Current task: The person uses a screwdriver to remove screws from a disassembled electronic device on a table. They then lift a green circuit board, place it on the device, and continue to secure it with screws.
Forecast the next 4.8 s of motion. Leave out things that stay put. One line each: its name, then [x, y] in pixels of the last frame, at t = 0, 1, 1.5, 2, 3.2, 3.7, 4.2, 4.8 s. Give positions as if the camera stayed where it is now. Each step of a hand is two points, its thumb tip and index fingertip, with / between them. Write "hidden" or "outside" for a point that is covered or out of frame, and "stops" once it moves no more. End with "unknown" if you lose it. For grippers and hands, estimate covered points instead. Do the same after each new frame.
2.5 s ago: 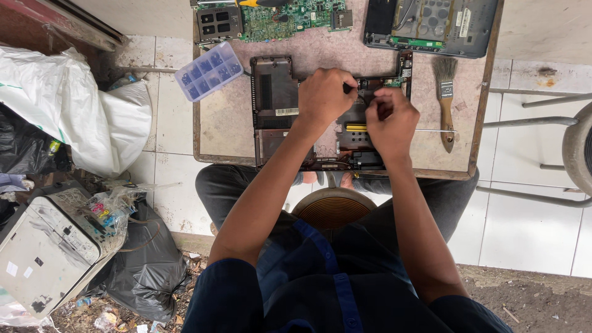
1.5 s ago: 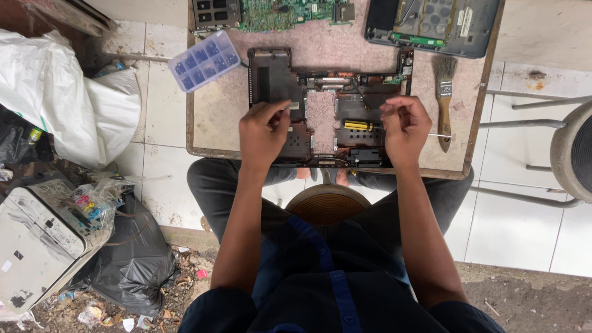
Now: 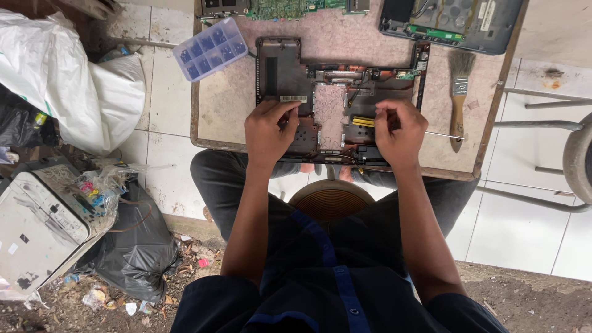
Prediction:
thin screwdriver with yellow and black striped handle: [370, 123] [370, 123] [370, 123] [368, 123] [360, 121] [354, 119] [364, 121] [363, 120]
left hand: [294, 108]/[299, 102] [294, 109]/[299, 103] [294, 109]/[299, 104] [241, 109]/[241, 99] [222, 121]/[215, 107] [281, 117]/[274, 100] [276, 112]/[272, 101] [277, 113]/[274, 102]
right hand: [384, 108]/[379, 108] [384, 109]/[377, 109] [384, 109]/[377, 109] [382, 109]/[375, 108] [371, 108]/[365, 102] [360, 107]/[350, 100] [371, 101]/[372, 98] [366, 95]/[372, 94]

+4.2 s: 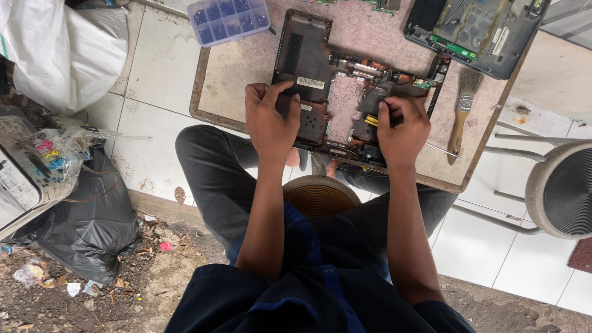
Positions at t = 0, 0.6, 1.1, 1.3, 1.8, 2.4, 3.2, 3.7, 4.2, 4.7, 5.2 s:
thin screwdriver with yellow and black striped handle: [375, 122] [371, 121] [376, 122] [376, 122] [375, 123] [375, 122] [375, 123] [375, 123] [374, 124] [388, 123] [389, 120]
left hand: [292, 97]/[290, 85] [292, 99]/[291, 86] [309, 92]/[313, 81] [387, 85]/[390, 69] [385, 80]/[385, 64] [390, 80]/[389, 67] [387, 78]/[389, 69] [389, 76]/[392, 67] [385, 79]/[391, 68] stops
right hand: [385, 104]/[387, 101] [379, 97]/[385, 97] [395, 98]/[395, 94] [392, 96]/[391, 91] [393, 102]/[402, 96] [392, 97]/[406, 93] [395, 100]/[396, 94] [393, 100]/[398, 94] [394, 101]/[395, 95] [406, 100]/[407, 95] [409, 87]/[412, 82]

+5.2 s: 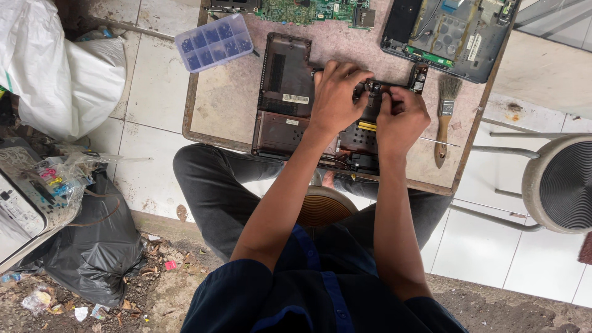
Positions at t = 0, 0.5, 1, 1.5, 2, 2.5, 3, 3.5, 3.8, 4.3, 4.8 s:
thin screwdriver with yellow and black striped handle: [372, 127] [369, 125] [366, 126] [373, 124] [371, 130] [367, 132] [375, 131] [380, 123] [369, 131] [371, 131] [444, 133]
left hand: [367, 92]/[372, 76] [368, 92]/[372, 76] [366, 91]/[371, 77] [366, 96]/[373, 79] [364, 94]/[373, 79] [370, 96]/[372, 82] [366, 85]/[374, 76] [362, 195]/[374, 197] [344, 222]/[349, 220] [346, 205]/[352, 201] [349, 155]/[356, 157]
right hand: [388, 95]/[390, 89] [386, 96]/[386, 85] [386, 99]/[387, 85] [399, 95]/[397, 91] [382, 102]/[381, 98] [375, 110]/[374, 105] [395, 101]/[391, 100] [417, 100]/[404, 101] [413, 104]/[402, 105] [381, 135]/[381, 129] [439, 143]/[430, 151]

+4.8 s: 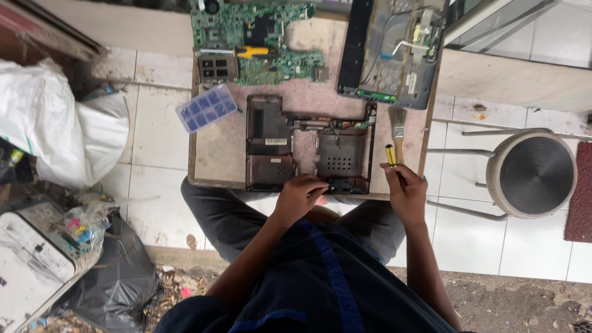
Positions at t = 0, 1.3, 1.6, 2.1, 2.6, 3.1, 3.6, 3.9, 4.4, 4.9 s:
thin screwdriver with yellow and black striped handle: [392, 160] [414, 172] [410, 173] [411, 171] [412, 170] [413, 171] [407, 159] [401, 157] [424, 169] [411, 159]
left hand: [324, 184]/[329, 185] [316, 181]/[316, 179] [315, 181]/[316, 179] [317, 185]/[317, 181] [317, 183]/[318, 183] [318, 185]/[318, 182] [324, 154]/[325, 148] [359, 95]/[352, 64] [314, 127]/[316, 116] [254, 149]/[247, 131]
right hand: [389, 168]/[384, 175] [402, 154]/[396, 171] [399, 157]/[394, 174] [400, 157]/[395, 173] [400, 155]/[394, 171] [399, 157]/[393, 172] [394, 147]/[389, 166] [388, 143]/[383, 160] [403, 155]/[404, 159] [403, 138]/[403, 162]

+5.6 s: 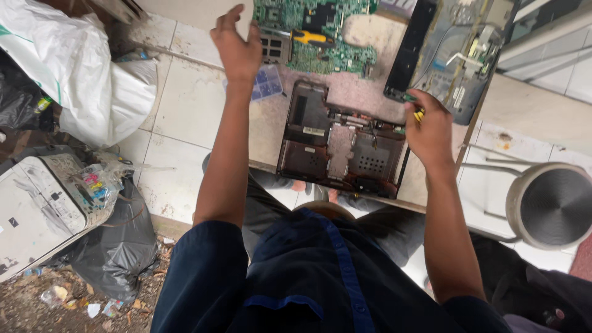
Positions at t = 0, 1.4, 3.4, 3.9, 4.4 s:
thin screwdriver with yellow and black striped handle: [418, 116] [421, 96] [436, 93] [477, 176] [467, 180]
green laptop motherboard: [314, 32] [318, 38] hidden [388, 87] [376, 102]
screwdriver with thick orange and black handle: [303, 36] [412, 84] [397, 85] stops
left hand: [251, 23]/[241, 4] [358, 78]/[372, 52] unknown
right hand: [409, 104]/[408, 92] [407, 93]/[416, 90] [412, 88]/[428, 71] [486, 167]/[460, 137] [445, 166]/[453, 168]

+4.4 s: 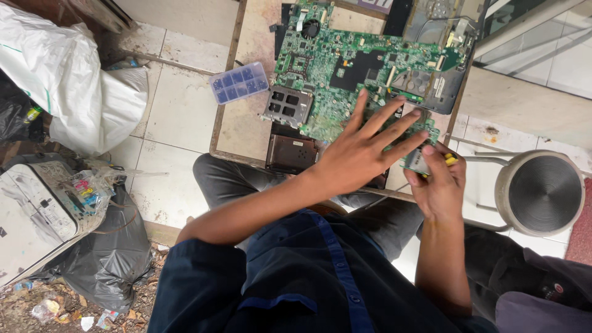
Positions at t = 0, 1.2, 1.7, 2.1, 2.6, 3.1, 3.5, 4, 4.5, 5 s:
thin screwdriver with yellow and black striped handle: [448, 161] [420, 195] [415, 197] [403, 164] [445, 170] [402, 142] [404, 141] [402, 142] [448, 154] [498, 169]
green laptop motherboard: [356, 91] [344, 145] [357, 156] [309, 142] [362, 160] [330, 137] [330, 139] [330, 143] [324, 145] [324, 145]
left hand: [392, 151]/[424, 133] [283, 160]/[280, 151] [315, 142]/[321, 148] [361, 178]/[351, 191] [279, 172]/[304, 177] [276, 161]/[282, 167] [272, 164]/[279, 177] [303, 163]/[300, 169] [349, 159]/[353, 142] [348, 159]/[354, 142]
right hand: [426, 148]/[433, 150] [407, 190]/[403, 190] [436, 204]/[392, 158] [382, 151]/[379, 156] [434, 156]/[430, 161] [386, 127]/[386, 139] [387, 128]/[394, 148] [381, 133]/[395, 135] [499, 141]/[445, 159] [527, 146]/[488, 175]

